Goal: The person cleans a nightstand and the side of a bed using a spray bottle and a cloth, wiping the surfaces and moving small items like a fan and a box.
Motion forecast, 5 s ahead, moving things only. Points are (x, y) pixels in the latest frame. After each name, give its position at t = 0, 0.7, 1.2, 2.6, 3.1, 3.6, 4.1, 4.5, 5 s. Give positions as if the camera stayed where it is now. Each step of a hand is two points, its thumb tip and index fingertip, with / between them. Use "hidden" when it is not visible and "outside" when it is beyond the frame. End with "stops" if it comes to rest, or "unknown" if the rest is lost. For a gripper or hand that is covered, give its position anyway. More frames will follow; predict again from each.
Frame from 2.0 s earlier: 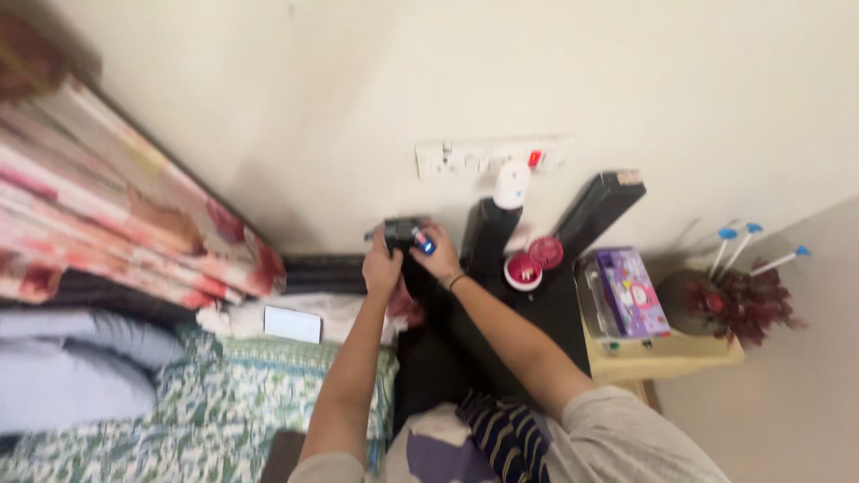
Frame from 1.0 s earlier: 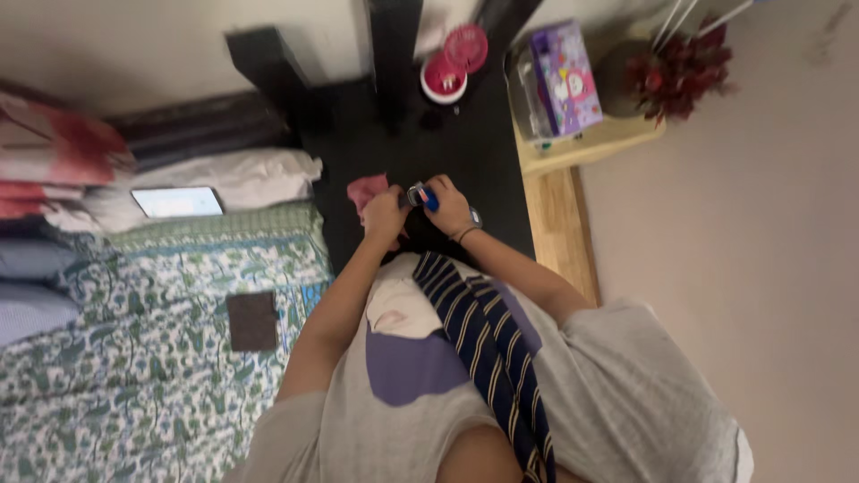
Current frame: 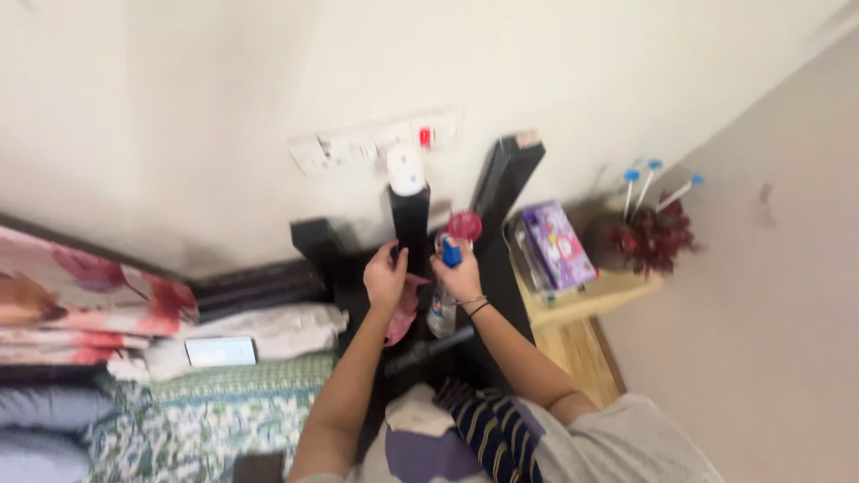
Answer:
clear spray bottle with blue nozzle: (446, 288) (436, 220) (466, 321) (380, 309) (380, 324) (414, 334) (409, 330) (402, 379) (393, 368)
pink cloth: (404, 309) (404, 309) (404, 309) (271, 321) (266, 369) (313, 443) (317, 465) outside outside
small figurine with peach head: hidden (408, 200) (449, 302) (438, 321) stops
left hand: (405, 251)/(395, 243) (416, 197)/(411, 195) (447, 307)/(445, 301) (311, 293)/(306, 288) (321, 326)/(302, 281) (271, 358)/(330, 349) (331, 371)/(316, 349) (362, 407)/(354, 370) (351, 375)/(346, 367)
right hand: (433, 260)/(444, 245) (422, 192)/(431, 184) (450, 306)/(457, 292) (352, 306)/(358, 297) (353, 329)/(362, 313) (389, 336)/(395, 317) (396, 341)/(401, 322) (383, 389)/(378, 367) (369, 382)/(367, 354)

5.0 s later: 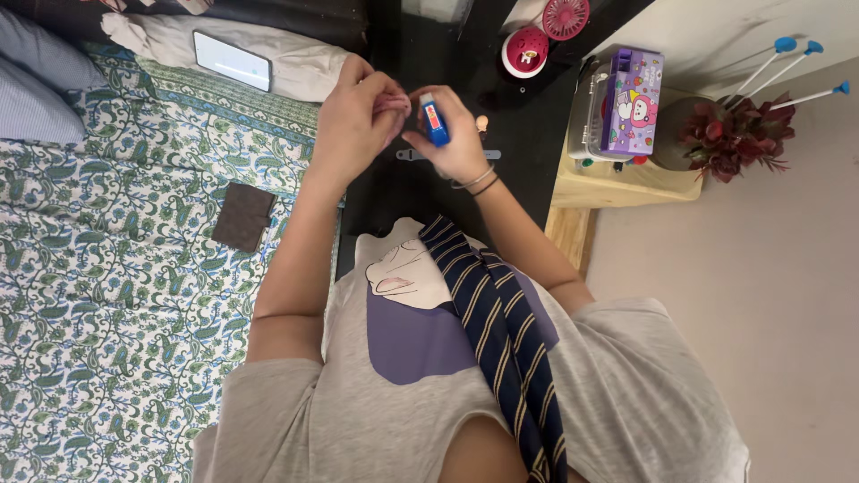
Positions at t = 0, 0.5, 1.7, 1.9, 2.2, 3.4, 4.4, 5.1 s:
clear spray bottle with blue nozzle: (436, 131) (437, 137) (438, 142) (447, 125) (442, 131) (505, 108) (445, 142) (444, 160)
pink cloth: (392, 110) (383, 129) (377, 101) (397, 111) (408, 103) (418, 96) (417, 128) (391, 93)
left hand: (398, 109)/(396, 97) (379, 124)/(360, 106) (338, 99)/(359, 83) (353, 113)/(343, 88) (401, 134)/(358, 103) (366, 83)/(358, 80) (390, 109)/(417, 105) (371, 97)/(376, 81)
right hand: (406, 136)/(416, 103) (411, 129)/(424, 110) (410, 117)/(425, 90) (424, 97)/(440, 82) (424, 100)/(441, 84) (477, 93)/(497, 87) (429, 113)/(437, 97) (414, 146)/(427, 145)

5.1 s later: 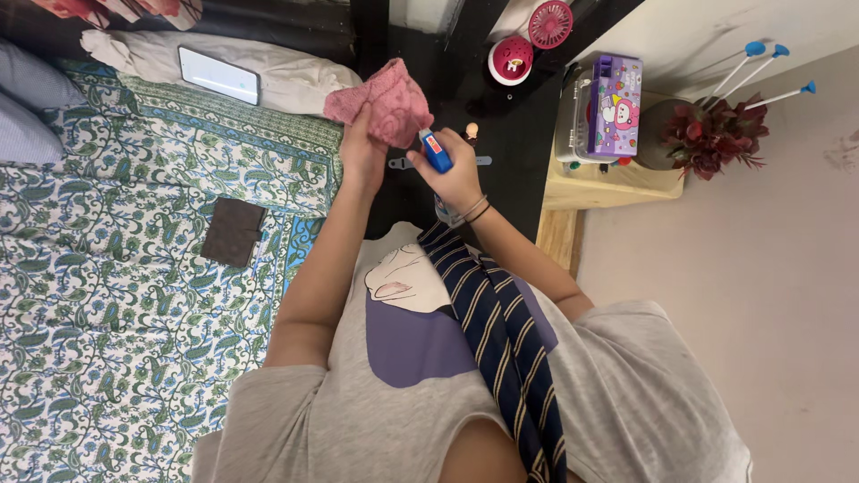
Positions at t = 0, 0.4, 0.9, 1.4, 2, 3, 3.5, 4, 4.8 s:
pink cloth: (385, 103) (386, 98) (382, 92) (394, 88) (390, 90) (411, 85) outside outside (378, 44)
left hand: (364, 108)/(368, 92) (364, 102)/(369, 86) (358, 93)/(368, 78) (368, 90)/(379, 75) (367, 90)/(375, 76) (391, 82)/(367, 67) (354, 89)/(348, 86) (363, 84)/(364, 80) (332, 89)/(333, 88)
right hand: (410, 155)/(424, 154) (404, 171)/(420, 165) (412, 178)/(426, 175) (415, 165)/(432, 160) (416, 170)/(431, 154) (417, 79)/(418, 67) outside (358, 14)/outside (383, 64)/(374, 49)

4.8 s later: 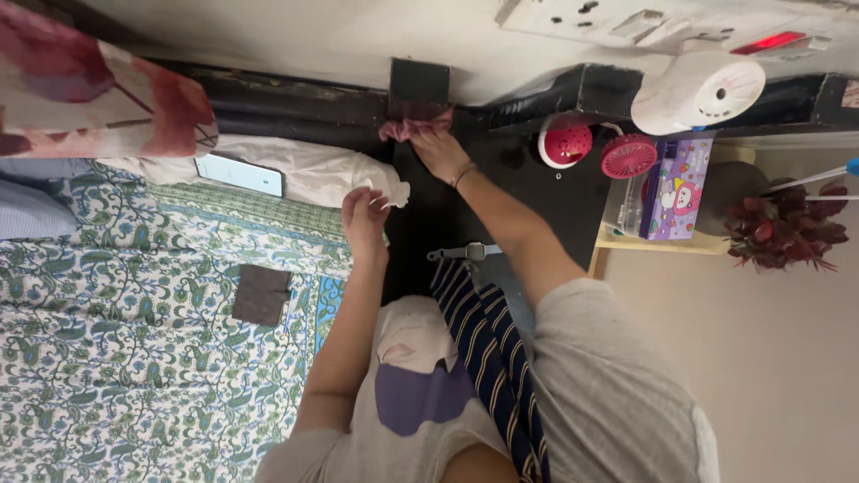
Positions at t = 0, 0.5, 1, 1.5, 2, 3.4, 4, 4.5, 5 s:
pink cloth: (412, 127) (411, 130) (423, 112) (413, 62) (416, 74) (568, 90) (553, 101) (652, 112) (519, 143)
left hand: (366, 195)/(366, 190) (376, 186)/(377, 182) (370, 147)/(367, 141) (339, 152)/(338, 145) (316, 175)/(312, 166) (414, 158)/(414, 150) (416, 200)/(418, 193) (423, 188)/(425, 180) (451, 177)/(453, 170)
right hand: (418, 150)/(408, 133) (414, 149)/(409, 135) (441, 115)/(428, 80) (421, 124)/(409, 92) (427, 117)/(400, 90) (568, 136)/(564, 93) (542, 127)/(546, 104) (619, 122)/(657, 105) (477, 157)/(500, 130)

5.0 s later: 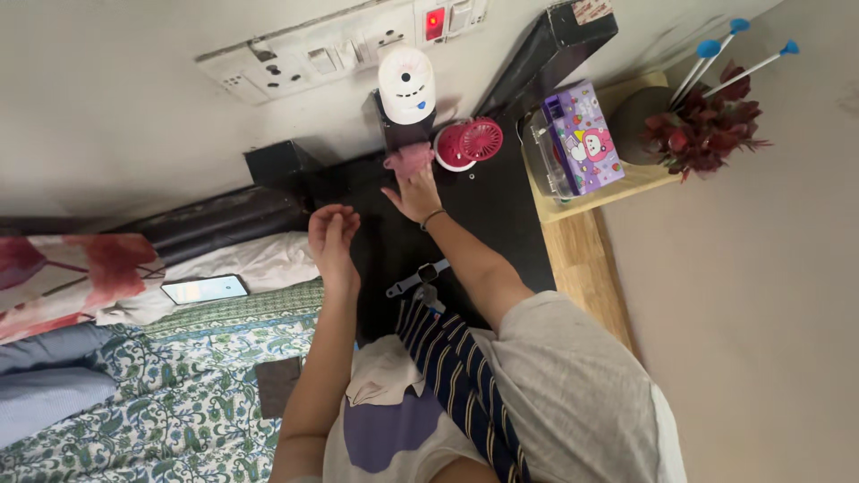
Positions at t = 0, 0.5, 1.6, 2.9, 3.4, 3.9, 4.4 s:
pink cloth: (409, 160) (408, 159) (501, 274) outside outside (601, 51) (594, 39)
small pill strip: (592, 11) hidden hidden (572, 59) (528, 81) (534, 87) (595, 58)
left hand: (336, 214)/(337, 207) (343, 208)/(344, 203) (426, 231)/(433, 221) (540, 72)/(548, 52) (505, 95)/(503, 91) (510, 99)/(511, 94) (557, 74)/(567, 72)
right hand: (381, 186)/(387, 157) (402, 197)/(410, 171) (509, 260)/(501, 239) (591, 47)/(588, 24) (559, 40)/(570, 6) (513, 100)/(507, 84) (500, 93)/(497, 83)

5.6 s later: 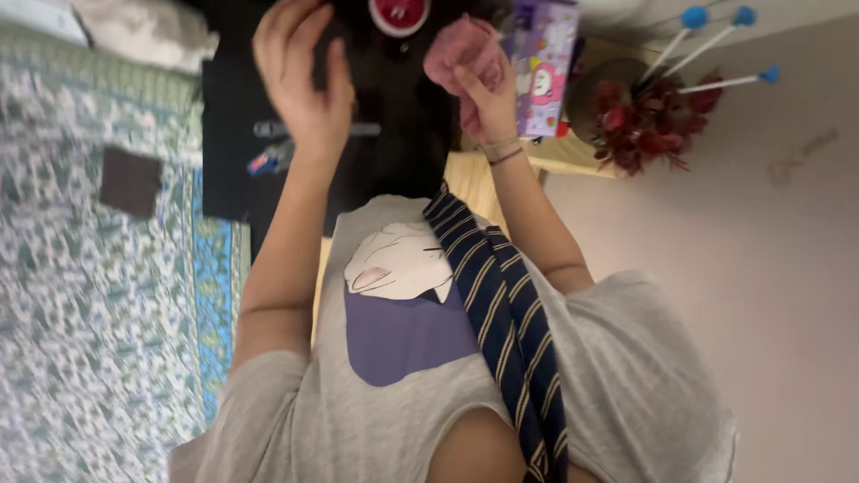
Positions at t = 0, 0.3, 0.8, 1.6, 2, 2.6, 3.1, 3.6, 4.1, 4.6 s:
pink cloth: (464, 60) (436, 134) (358, 170) (360, 168) (275, 111) (194, 39) (233, 84) (273, 85) (336, 166) hidden
smartwatch with grey-blue strap: (311, 129) (311, 129) (311, 129) (311, 129) (311, 129) (311, 129) (311, 129) (311, 129) (311, 129) (329, 142)
small figurine with peach head: (344, 95) (344, 95) (344, 95) (364, 131) (334, 102) (271, 43) outside outside hidden hidden
left hand: (335, 42)/(325, 13) (272, 202)/(244, 194) (311, 183)/(283, 166) (366, 145)/(360, 131) (350, 147)/(347, 117) (263, 62)/(259, 25) outside outside (259, 191)/(254, 134) (326, 216)/(322, 189)
right hand: (465, 67)/(475, 38) (452, 116)/(449, 100) (367, 116)/(370, 88) (374, 152)/(379, 138) (329, 96)/(329, 92) (291, 4)/outside (313, 49)/(301, 71) (343, 60)/(330, 76) (358, 133)/(365, 111) (350, 145)/(352, 134)

